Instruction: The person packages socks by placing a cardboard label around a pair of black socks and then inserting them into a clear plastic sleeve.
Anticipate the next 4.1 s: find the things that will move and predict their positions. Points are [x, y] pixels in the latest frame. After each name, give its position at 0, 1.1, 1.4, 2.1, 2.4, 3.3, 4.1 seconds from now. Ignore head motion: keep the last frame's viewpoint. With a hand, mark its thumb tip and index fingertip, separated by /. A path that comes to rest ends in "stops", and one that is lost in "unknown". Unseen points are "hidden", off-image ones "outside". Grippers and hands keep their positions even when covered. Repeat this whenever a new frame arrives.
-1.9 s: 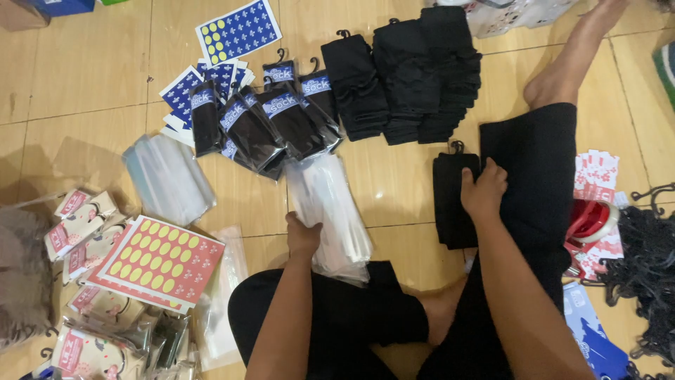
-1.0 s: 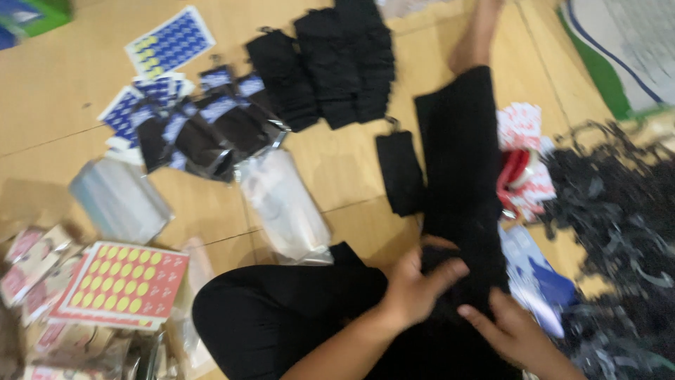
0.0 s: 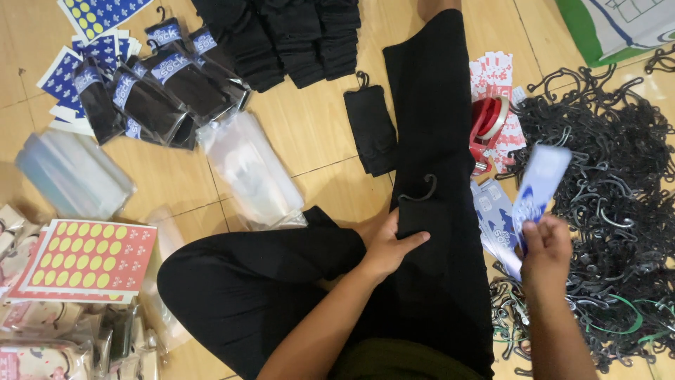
black sock pair with hook: [424, 243] [432, 255] [445, 250] [423, 247] [424, 245] [520, 231] [445, 234]
blue cardboard sock label: [538, 195] [425, 239] [434, 233] [424, 232] [448, 234] [510, 238] [441, 217]
left hand: [429, 240]/[419, 211] [414, 235]/[417, 211] [381, 252]/[374, 234] [426, 233]/[414, 224] [420, 247]/[415, 227] [305, 180]/[294, 160] [239, 195]/[232, 181]
right hand: [528, 223]/[536, 224] [442, 243]/[442, 232] [454, 240]/[461, 229] [484, 166]/[489, 162] [484, 185]/[483, 186] [524, 231]/[518, 204] [457, 217]/[466, 183]

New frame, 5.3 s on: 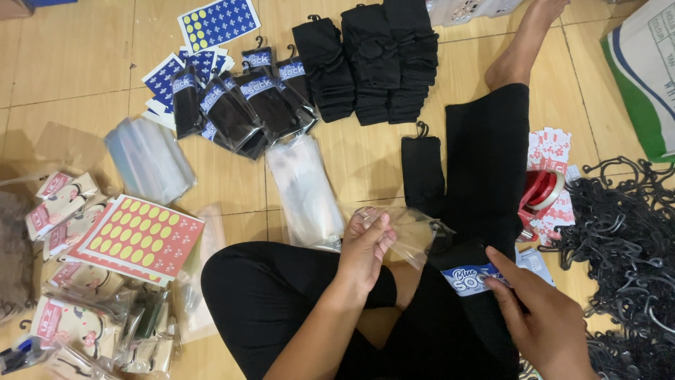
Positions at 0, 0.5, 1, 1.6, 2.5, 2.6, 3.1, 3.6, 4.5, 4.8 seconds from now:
black sock pair with hook: [477, 296] [449, 281] [434, 264] [447, 289] [448, 290] [445, 293] [454, 256] [470, 297] [465, 309] [459, 300]
blue cardboard sock label: [471, 279] [445, 267] [430, 248] [420, 240] [438, 269] [448, 273] [455, 281] [463, 340] [486, 339] [484, 323]
clear plastic sleeve: [406, 234] [434, 221] [425, 236] [430, 244] [447, 293] [445, 293] [454, 256] [471, 292] [465, 309] [459, 300]
left hand: [382, 218]/[376, 211] [438, 237]/[422, 211] [432, 254]/[422, 235] [404, 244]/[423, 241] [450, 275]/[453, 261] [451, 277]/[451, 258] [392, 229]/[417, 248] [460, 261]/[467, 253] [435, 277]/[459, 257] [428, 270]/[445, 239]
right hand: [492, 288]/[494, 253] [456, 275]/[484, 245] [447, 292]/[459, 254] [449, 287]/[444, 269] [447, 263]/[451, 223] [462, 253]/[468, 205] [467, 358]/[463, 329] [512, 266]/[501, 268] [541, 227]/[547, 220] [534, 237]/[530, 239]

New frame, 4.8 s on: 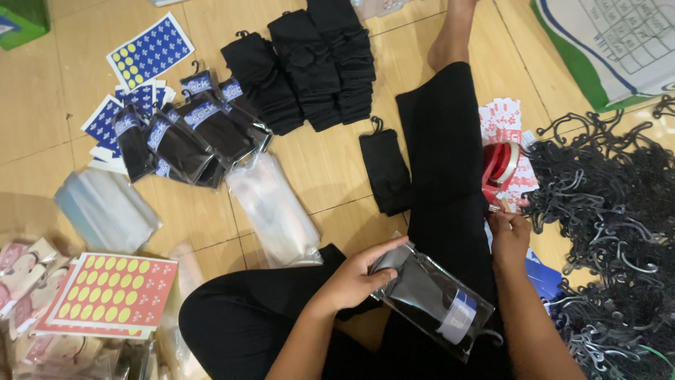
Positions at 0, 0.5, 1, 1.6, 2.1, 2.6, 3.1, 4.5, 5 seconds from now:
black sock pair with hook: [432, 299] [425, 287] [222, 145] stops
black sock pair with hook: [386, 170] [386, 170] [387, 176] [387, 177] [385, 178] [411, 229] [451, 273] [453, 284] [462, 287]
blue cardboard sock label: [459, 317] [453, 307] [210, 125] stops
clear plastic sleeve: [432, 299] [425, 287] [222, 145] stops
left hand: [395, 277]/[406, 241] [393, 271]/[405, 230] [233, 203]/[205, 154] [375, 215]/[368, 193] [362, 224]/[359, 203] [413, 238]/[402, 209] [452, 247]/[445, 244] [445, 267]/[440, 260] [444, 264]/[439, 238]
right hand: [499, 214]/[496, 217] [404, 261]/[395, 207] [391, 147]/[395, 130] [399, 151]/[389, 136] [388, 147]/[388, 136] [419, 233]/[414, 211] [508, 314]/[496, 319] [475, 274]/[499, 265] [472, 279]/[475, 273]

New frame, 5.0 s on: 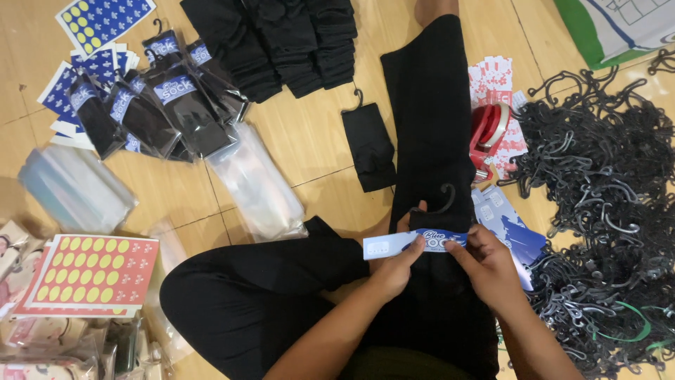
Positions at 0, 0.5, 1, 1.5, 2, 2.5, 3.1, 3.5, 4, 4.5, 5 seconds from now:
black sock pair with hook: [439, 259] [437, 261] [431, 264] [427, 273] [411, 264] [470, 226] [456, 241] [455, 259] [422, 304] [424, 308] [400, 282]
blue cardboard sock label: [435, 242] [436, 246] [430, 248] [428, 268] [409, 258] [468, 204] [449, 221] [449, 239] [408, 292] [415, 296] [394, 267]
clear plastic sleeve: hidden hidden hidden hidden hidden [268, 188] [258, 203] [273, 217] [298, 223] [321, 219] [367, 217]
left hand: [421, 236]/[418, 209] [422, 248]/[418, 224] [425, 250]/[421, 235] [432, 287]/[429, 287] [412, 279]/[409, 269] [254, 198]/[240, 201] [232, 204]/[228, 219] [262, 208]/[257, 196] [299, 203]/[296, 206] [306, 204]/[294, 203] [357, 221]/[347, 198]
right hand: [450, 249]/[454, 244] [449, 254]/[449, 241] [483, 177]/[478, 168] [490, 195]/[480, 196] [436, 273]/[423, 241] [476, 210]/[479, 208] [464, 226]/[472, 190] [466, 244]/[471, 203] [427, 294]/[413, 255] [436, 301]/[424, 262] [409, 271]/[441, 219]

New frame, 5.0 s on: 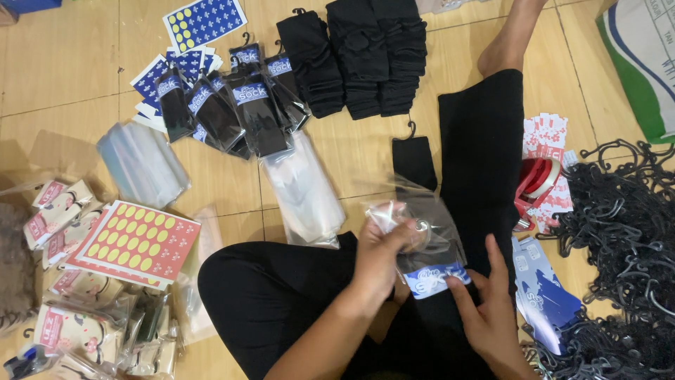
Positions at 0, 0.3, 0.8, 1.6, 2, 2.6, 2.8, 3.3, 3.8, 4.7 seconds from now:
black sock pair with hook: [441, 293] [439, 286] [434, 268] [449, 288] [436, 274] [454, 268] [451, 274] [445, 278] [496, 239] [487, 301]
blue cardboard sock label: [437, 279] [438, 272] [428, 248] [416, 232] [411, 224] [444, 258] [445, 267] [441, 270] [514, 247] [490, 331]
clear plastic sleeve: [417, 227] [427, 223] [419, 219] [427, 240] [433, 263] [453, 268] [450, 273] [444, 278] [494, 239] [487, 295]
left hand: [410, 227]/[402, 205] [441, 247]/[425, 217] [432, 251]/[418, 223] [400, 241]/[429, 237] [405, 235]/[422, 235] [451, 269]/[449, 254] [450, 267]/[450, 257] [448, 268]/[449, 254] [416, 255]/[424, 260] [446, 257]/[460, 270]
right hand: [452, 285]/[491, 241] [446, 287]/[466, 243] [439, 293]/[455, 247] [447, 297]/[442, 284] [446, 334]/[446, 339] [453, 252]/[476, 205] [454, 262]/[465, 213] [451, 267]/[466, 247] [604, 287]/[570, 275] [521, 258]/[505, 267]

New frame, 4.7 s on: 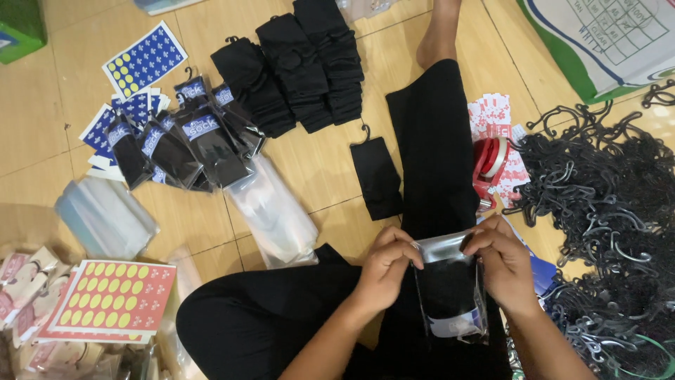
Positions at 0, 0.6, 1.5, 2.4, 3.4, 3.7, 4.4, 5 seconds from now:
black sock pair with hook: [450, 293] [432, 289] [284, 216] [188, 150] stops
black sock pair with hook: [377, 178] [377, 178] [377, 178] [429, 236] [435, 260] [442, 264] [440, 266] [451, 266]
blue cardboard sock label: [456, 323] [456, 310] hidden [168, 135] stops
blue cardboard sock label: hidden hidden hidden hidden [524, 270] [497, 223] [433, 249] [440, 247]
clear plastic sleeve: [450, 287] [432, 289] [286, 215] [188, 150] stops
left hand: [407, 257]/[421, 267] [396, 269]/[410, 239] [267, 247]/[251, 220] [416, 243]/[411, 226] [439, 253]/[427, 225] [443, 259]/[438, 234] [434, 249]/[428, 242] [374, 251]/[366, 241]
right hand: [478, 243]/[465, 255] [495, 198]/[489, 198] [406, 201]/[404, 183] [435, 252]/[442, 215] [521, 286]/[533, 278] [525, 244]/[528, 229] [450, 257]/[471, 235] [464, 258]/[467, 251]

